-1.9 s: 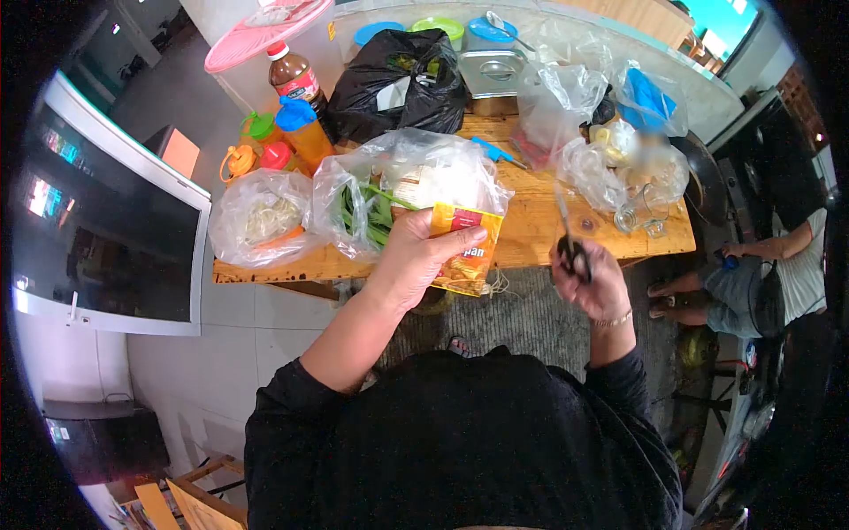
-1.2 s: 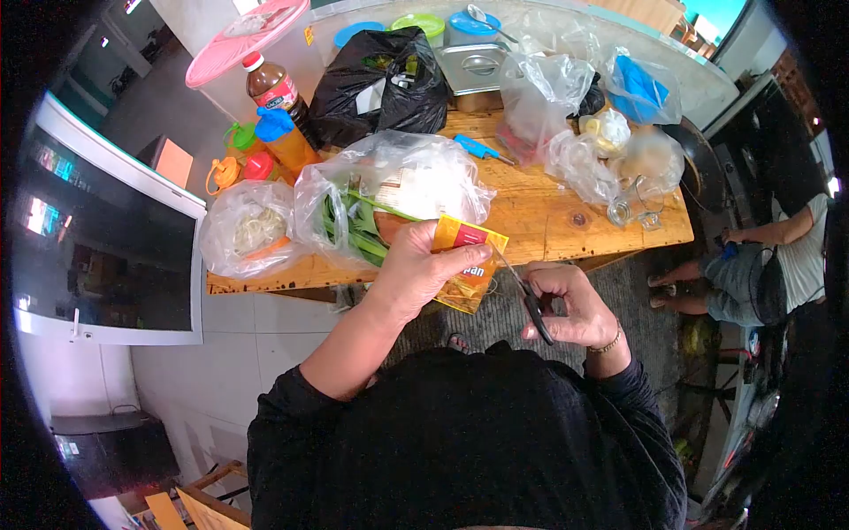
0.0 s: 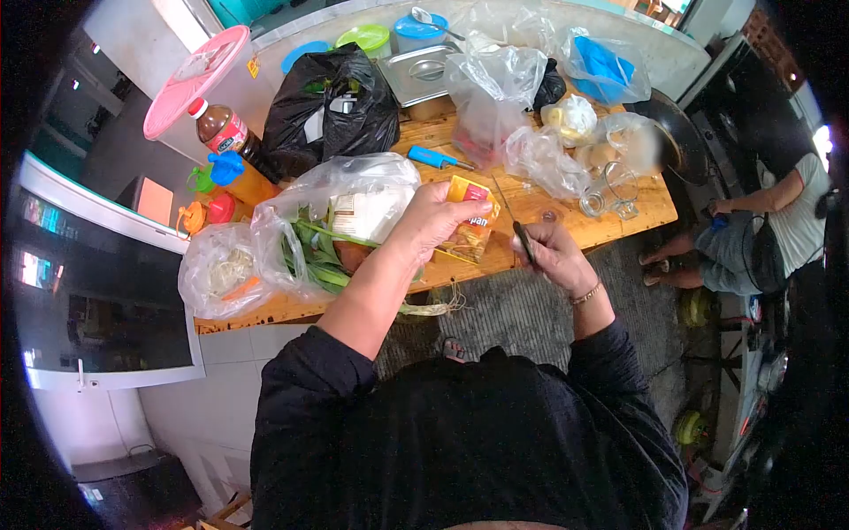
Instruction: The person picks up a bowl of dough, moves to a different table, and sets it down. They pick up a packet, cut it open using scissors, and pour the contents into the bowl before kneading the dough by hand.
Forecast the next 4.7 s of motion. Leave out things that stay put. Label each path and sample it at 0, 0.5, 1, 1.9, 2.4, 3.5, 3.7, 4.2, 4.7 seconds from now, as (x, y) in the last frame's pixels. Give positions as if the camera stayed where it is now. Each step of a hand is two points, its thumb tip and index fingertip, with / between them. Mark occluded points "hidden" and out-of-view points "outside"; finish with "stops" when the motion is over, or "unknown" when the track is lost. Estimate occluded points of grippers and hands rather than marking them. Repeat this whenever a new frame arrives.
yellow and red yeast packet: (471, 219) (307, 297) (254, 399) (229, 485) (217, 475) (157, 463) (153, 461) (155, 476) (162, 508)
black-handled scissors: (517, 228) (497, 202) (488, 208) (488, 208) hidden hidden hidden hidden hidden
left hand: (489, 205)/(486, 199) (307, 286)/(305, 272) (245, 390)/(244, 387) (222, 478)/(224, 477) (211, 472)/(214, 468) (152, 464)/(152, 459) (153, 459)/(152, 455) (151, 473)/(152, 471) (159, 506)/(160, 505)
right hand: (511, 243)/(529, 261) (500, 217)/(511, 201) (494, 191)/(497, 182) (322, 434)/(320, 420) (250, 428)/(249, 418) (161, 462)/(161, 458) (151, 459)/(152, 456) (145, 466)/(149, 466) (155, 468)/(157, 467)

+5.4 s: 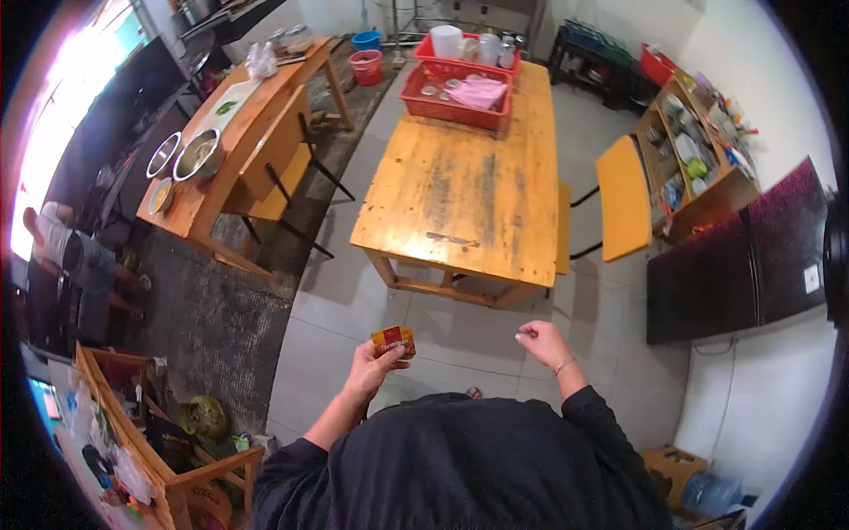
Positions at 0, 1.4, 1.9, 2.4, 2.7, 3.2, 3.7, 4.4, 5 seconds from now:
yellow and red yeast packet: (393, 343) (211, 225) (202, 159) (238, 108) (247, 86) (255, 85) (253, 88) (252, 88) (264, 77)
left hand: (401, 346)/(405, 336) (214, 223)/(216, 220) (206, 159)/(209, 156) (243, 107)/(245, 107) (252, 85)/(254, 86) (260, 84)/(260, 86) (258, 87)/(258, 89) (257, 87)/(257, 88) (268, 76)/(270, 76)
right hand: (516, 339)/(521, 333) (325, 197)/(334, 197) (322, 150)/(333, 150) (389, 73)/(396, 75) (401, 55)/(405, 55) (412, 55)/(414, 57) (417, 54)/(418, 54) (405, 60)/(413, 50) (400, 91)/(407, 90)

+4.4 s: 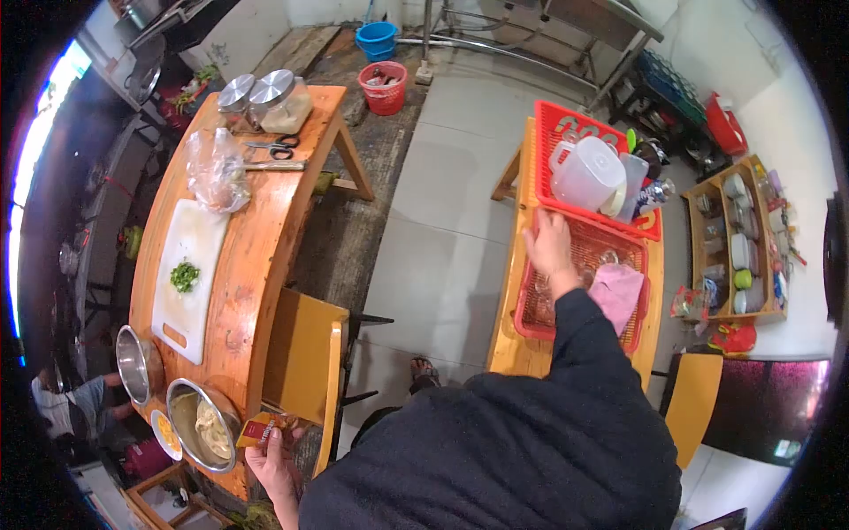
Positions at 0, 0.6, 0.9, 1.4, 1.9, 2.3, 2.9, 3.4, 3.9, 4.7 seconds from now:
yellow and red yeast packet: (263, 432) (275, 414) (254, 445) (248, 494) outside outside outside outside outside outside
steel bowl of dough: (203, 424) (203, 424) (203, 424) (203, 424) (203, 422) (212, 442) outside (522, 518) (537, 477) (561, 464)
left hand: (273, 430)/(267, 417) (287, 416)/(284, 400) (266, 444)/(261, 429) (256, 494)/(249, 484) outside outside outside outside outside outside
right hand: (527, 231)/(541, 208) (517, 308)/(525, 301) (516, 302)/(534, 285) (267, 390)/(268, 370) (223, 424)/(230, 423) (241, 456)/(241, 445) outside outside/(512, 526) (519, 500)/(523, 487) outside

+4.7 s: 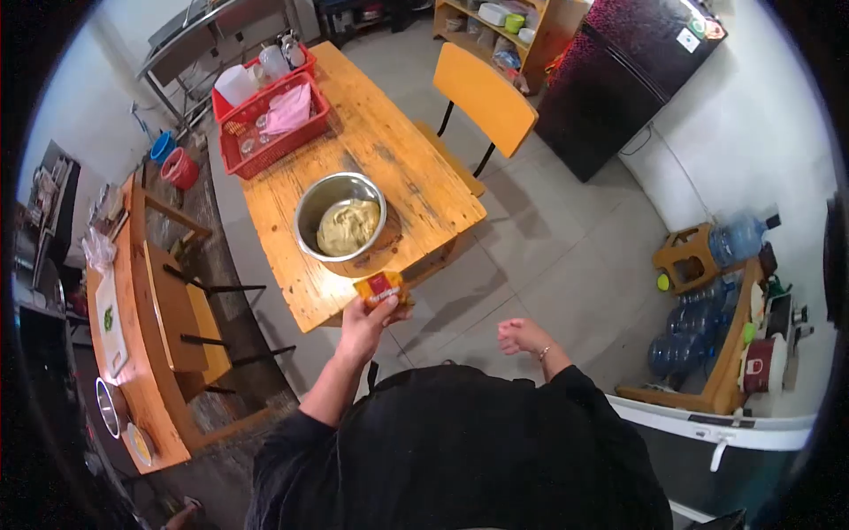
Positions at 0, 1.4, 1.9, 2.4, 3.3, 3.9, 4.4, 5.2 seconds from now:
yellow and red yeast packet: (381, 289) (503, 169) (511, 168) (500, 164) (452, 155) (372, 94) (328, 111) (333, 116)
steel bowl of dough: (341, 217) (341, 217) (341, 217) (341, 217) (341, 217) (338, 217) (347, 187) (360, 143)
yellow chair with black legs: (472, 122) (459, 129) (493, 134) (528, 131) (454, 122) stops
left hand: (392, 297)/(396, 287) (504, 177)/(498, 176) (511, 175)/(503, 176) (502, 172)/(493, 172) (461, 177)/(440, 170) (371, 231)/(342, 251) (380, 203)/(349, 230) (403, 192)/(389, 214)
right hand: (498, 326)/(496, 328) (503, 103)/(503, 104) (550, 102)/(548, 103) (597, 97)/(598, 96) (454, 148)/(452, 146) (377, 92)/(378, 92) (335, 112)/(335, 114) (339, 122)/(337, 117)

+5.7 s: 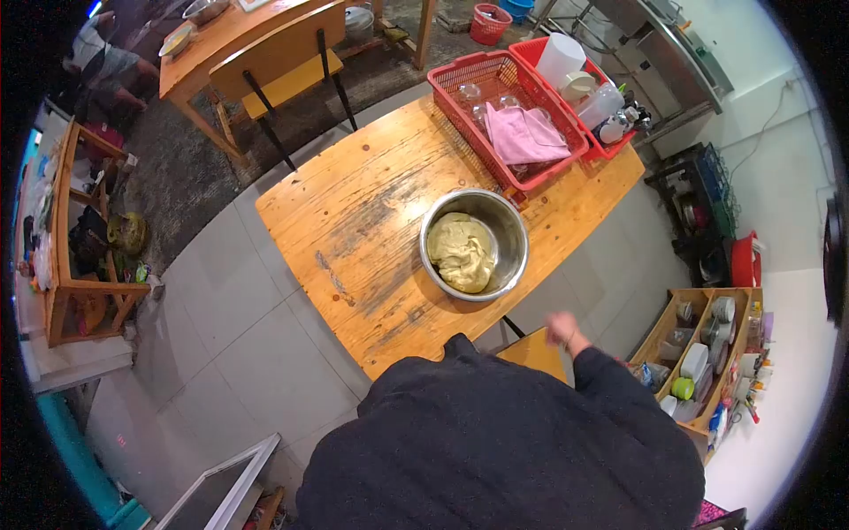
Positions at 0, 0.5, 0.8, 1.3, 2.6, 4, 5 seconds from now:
left hand: (342, 436)/(334, 427) (355, 424)/(350, 416) (358, 423)/(354, 415) (373, 434)/(369, 427) (369, 355)/(348, 359) (376, 353)/(353, 363) outside
right hand: (543, 319)/(546, 329) (484, 385)/(481, 384) (486, 370)/(483, 366) (512, 388)/(513, 392) (543, 230)/(559, 212) (545, 232)/(558, 217) (795, 166)/(790, 140)

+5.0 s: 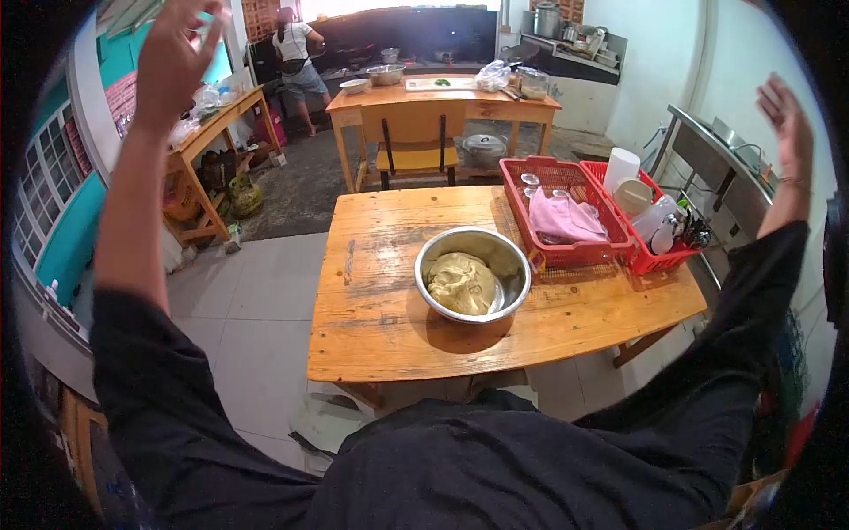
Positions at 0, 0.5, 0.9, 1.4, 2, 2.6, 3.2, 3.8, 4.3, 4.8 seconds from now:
left hand: (212, 26)/(207, 21) (692, 186)/(668, 148) (742, 342)/(738, 339) (641, 376)/(668, 329) (714, 402)/(724, 381) (620, 377)/(634, 354) (611, 445)/(629, 432) (639, 454)/(630, 451) unknown

